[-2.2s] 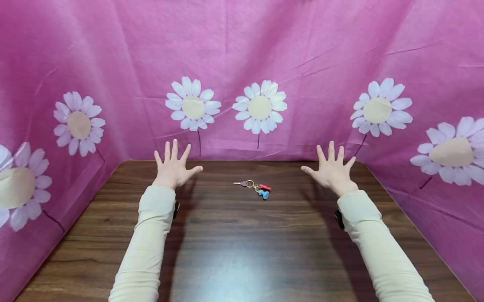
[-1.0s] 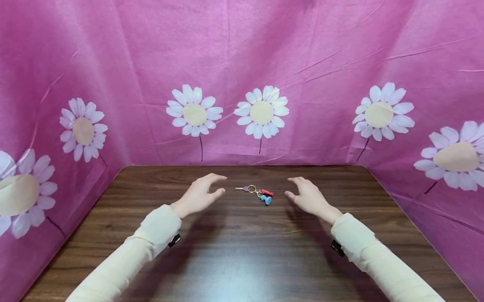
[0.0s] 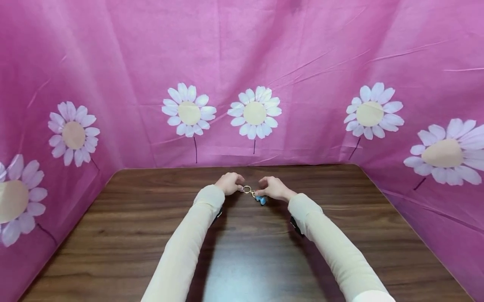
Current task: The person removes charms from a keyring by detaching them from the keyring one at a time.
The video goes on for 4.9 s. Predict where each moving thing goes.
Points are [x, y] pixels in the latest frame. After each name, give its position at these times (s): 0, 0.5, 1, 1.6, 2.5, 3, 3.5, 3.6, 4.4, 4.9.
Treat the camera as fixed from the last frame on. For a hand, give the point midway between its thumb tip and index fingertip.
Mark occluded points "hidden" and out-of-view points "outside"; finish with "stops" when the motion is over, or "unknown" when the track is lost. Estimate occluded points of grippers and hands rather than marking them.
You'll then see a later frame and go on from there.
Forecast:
gold keyring with key and blue charm: [253, 193] [251, 192] [251, 193] [252, 186] [253, 182] [247, 198] stops
red charm: [260, 192] [258, 192] [260, 191] [264, 184] [269, 181] [268, 202] hidden hidden hidden hidden

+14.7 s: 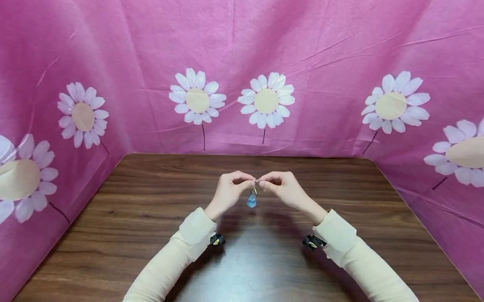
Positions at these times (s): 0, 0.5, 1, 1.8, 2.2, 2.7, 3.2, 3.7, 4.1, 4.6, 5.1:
gold keyring with key and blue charm: [253, 192] [254, 193] [256, 191] [256, 191] [258, 193] [255, 195] [254, 190] [239, 185] [243, 188] [244, 190] [244, 192]
left hand: [259, 182] [259, 182] [260, 179] [258, 180] [261, 184] [258, 185] [252, 176] [237, 172] [244, 178] [246, 181] [247, 182]
right hand: [264, 184] [264, 185] [267, 185] [268, 185] [269, 185] [265, 188] [271, 186] [276, 187] [278, 180] stops

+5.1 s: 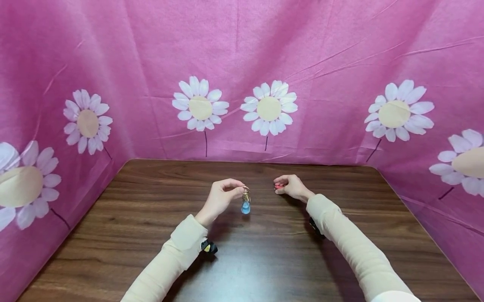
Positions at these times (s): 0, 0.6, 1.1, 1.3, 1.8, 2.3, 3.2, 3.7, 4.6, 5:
gold keyring with key and blue charm: [246, 199] [247, 198] [250, 196] [250, 196] [252, 193] [250, 194] [255, 190] [255, 189] [256, 190] [259, 193]
left hand: [249, 189] [250, 188] [253, 186] [254, 184] [254, 183] [254, 184] [252, 183] [253, 182] [255, 184] [259, 185]
right hand: [280, 189] [285, 180] [280, 172] [273, 179] [256, 195] [254, 195] [259, 192] [261, 188] stops

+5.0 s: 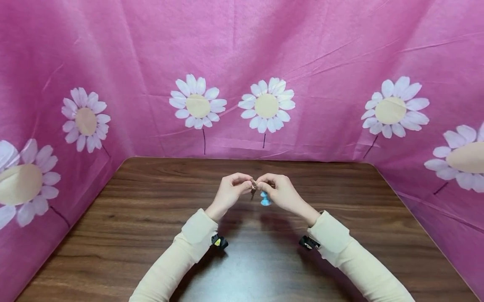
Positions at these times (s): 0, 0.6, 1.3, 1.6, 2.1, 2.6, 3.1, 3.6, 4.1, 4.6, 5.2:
left hand: [257, 182] [257, 186] [257, 187] [257, 191] [257, 191] [258, 190] [258, 191] [258, 188] [264, 193] [262, 193] [258, 185]
right hand: [261, 187] [261, 184] [259, 185] [259, 187] [260, 187] [260, 189] [260, 193] [263, 190] [265, 194] [266, 195] [266, 191]

